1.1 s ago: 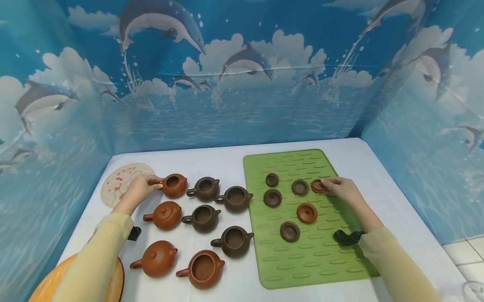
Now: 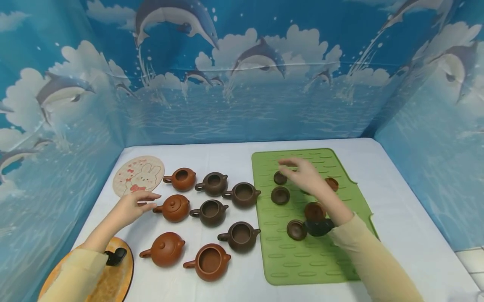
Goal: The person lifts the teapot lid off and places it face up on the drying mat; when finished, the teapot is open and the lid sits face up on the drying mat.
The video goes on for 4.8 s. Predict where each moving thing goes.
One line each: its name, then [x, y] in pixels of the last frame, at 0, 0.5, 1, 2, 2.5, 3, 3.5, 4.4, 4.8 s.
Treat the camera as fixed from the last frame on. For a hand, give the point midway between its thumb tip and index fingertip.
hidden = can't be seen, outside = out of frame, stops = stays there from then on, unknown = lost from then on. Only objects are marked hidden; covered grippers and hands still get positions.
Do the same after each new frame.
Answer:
medium reddish-brown teapot lid: [175, 204] [175, 204] [174, 205] [201, 200] [295, 193] [335, 199] [338, 207] stops
right hand: [285, 165] [196, 188] [178, 204] [211, 197] [303, 189] [341, 194] [345, 201] [348, 202] [321, 188]

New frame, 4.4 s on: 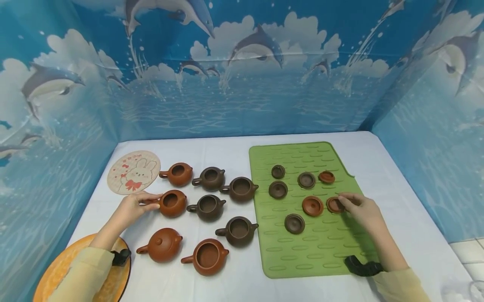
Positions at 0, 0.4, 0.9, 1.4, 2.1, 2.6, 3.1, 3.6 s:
large reddish-brown teapot lid: [161, 242] [161, 242] [161, 242] [159, 244] [160, 242] [179, 233] [281, 209] [338, 218]
left hand: [168, 201] [163, 205] [162, 243] stops
right hand: [347, 196] [320, 182] [211, 212] [168, 246] [168, 247] [190, 231] [293, 206] [349, 210]

